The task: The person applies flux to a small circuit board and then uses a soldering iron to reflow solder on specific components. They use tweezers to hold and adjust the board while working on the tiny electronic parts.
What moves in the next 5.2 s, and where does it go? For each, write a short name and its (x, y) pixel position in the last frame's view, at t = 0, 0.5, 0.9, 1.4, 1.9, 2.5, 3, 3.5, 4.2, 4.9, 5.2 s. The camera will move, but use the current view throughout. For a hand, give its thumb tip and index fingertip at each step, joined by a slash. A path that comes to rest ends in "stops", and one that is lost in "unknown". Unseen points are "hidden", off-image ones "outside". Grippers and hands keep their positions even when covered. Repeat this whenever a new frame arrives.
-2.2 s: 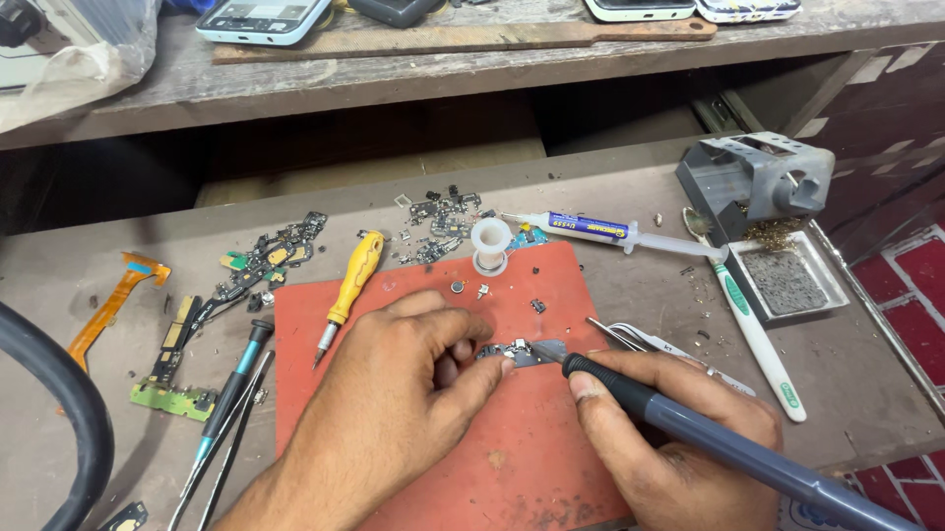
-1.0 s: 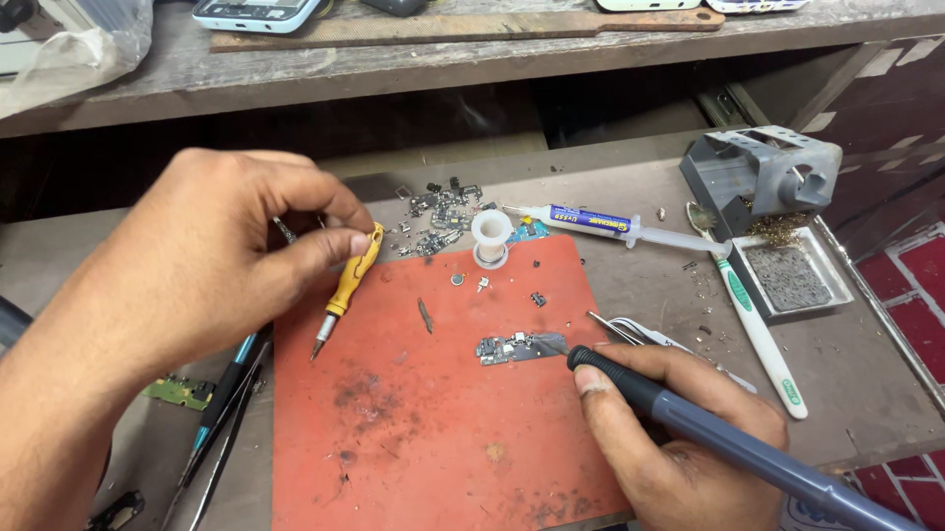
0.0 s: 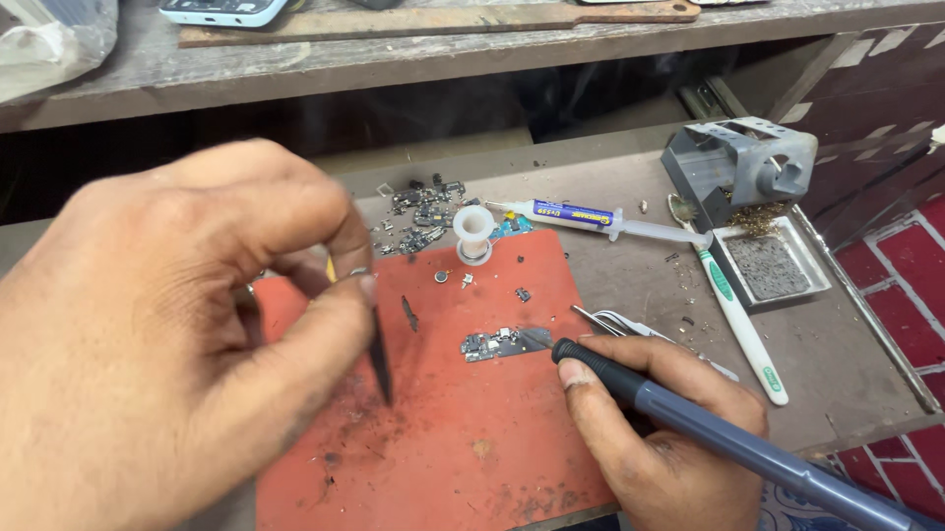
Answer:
black tweezers: (369, 327) (434, 283) (408, 290) (446, 309) (447, 298) stops
left hand: (349, 270)/(341, 271) (442, 296)/(430, 277) (461, 329)/(465, 298) (483, 346)/(483, 321) (486, 336)/(478, 320) stops

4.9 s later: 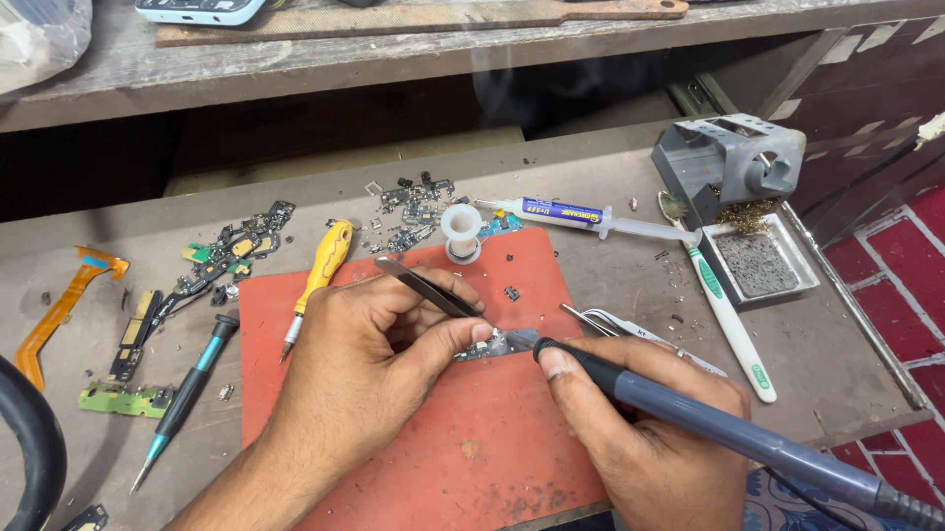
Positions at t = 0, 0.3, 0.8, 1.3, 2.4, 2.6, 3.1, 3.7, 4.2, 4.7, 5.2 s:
right hand: (562, 368)/(570, 349) (559, 363)/(566, 345) (551, 353)/(558, 338) (558, 364)/(566, 352) (557, 356)/(565, 359) (556, 354)/(565, 356) (557, 354)/(562, 354) (554, 348)/(558, 345) (557, 353)/(562, 349) (553, 355)/(559, 344) (552, 361)/(562, 342)

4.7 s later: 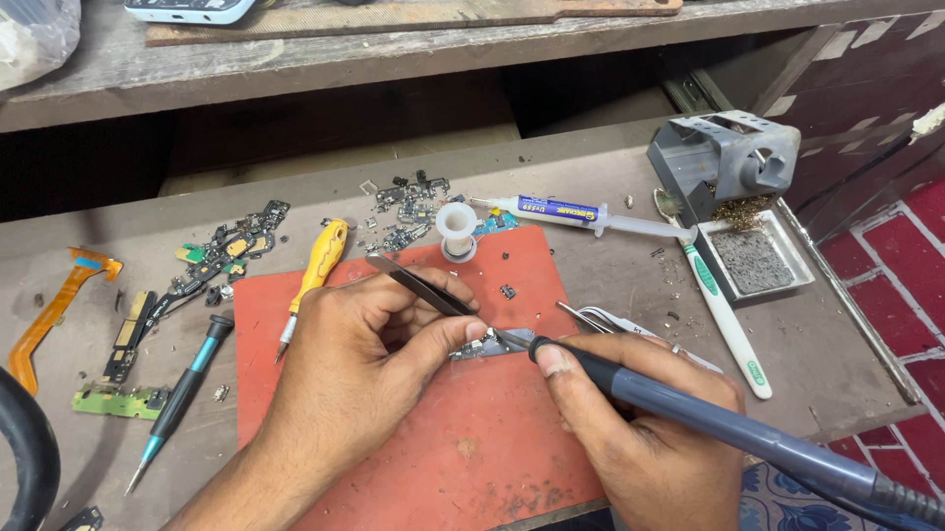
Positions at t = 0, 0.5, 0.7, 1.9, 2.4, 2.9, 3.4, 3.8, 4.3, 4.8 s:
blue-grey soldering iron: (688, 414) (686, 419) (682, 425) (673, 433) stops
right hand: (549, 354)/(555, 342) (548, 360)/(558, 340) (547, 368)/(556, 345) (547, 377)/(551, 346) stops

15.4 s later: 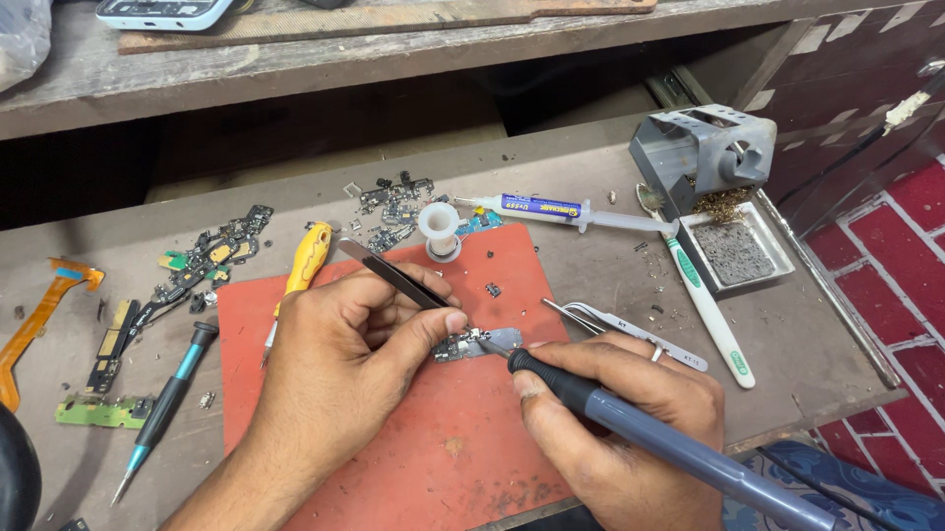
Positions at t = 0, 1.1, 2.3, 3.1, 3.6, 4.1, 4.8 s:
black tweezers: (403, 282) (408, 286) (404, 284) (370, 255) (356, 241) (366, 261) (384, 287)
tiny silver connector: (474, 332) (474, 332) (474, 330) (449, 297) (439, 287) stops
left hand: (445, 319)/(445, 299) (450, 323)/(450, 300) (448, 322)/(448, 298) (421, 289)/(419, 269) (406, 265)/(399, 244) (421, 297)/(419, 272) (429, 332)/(427, 310)

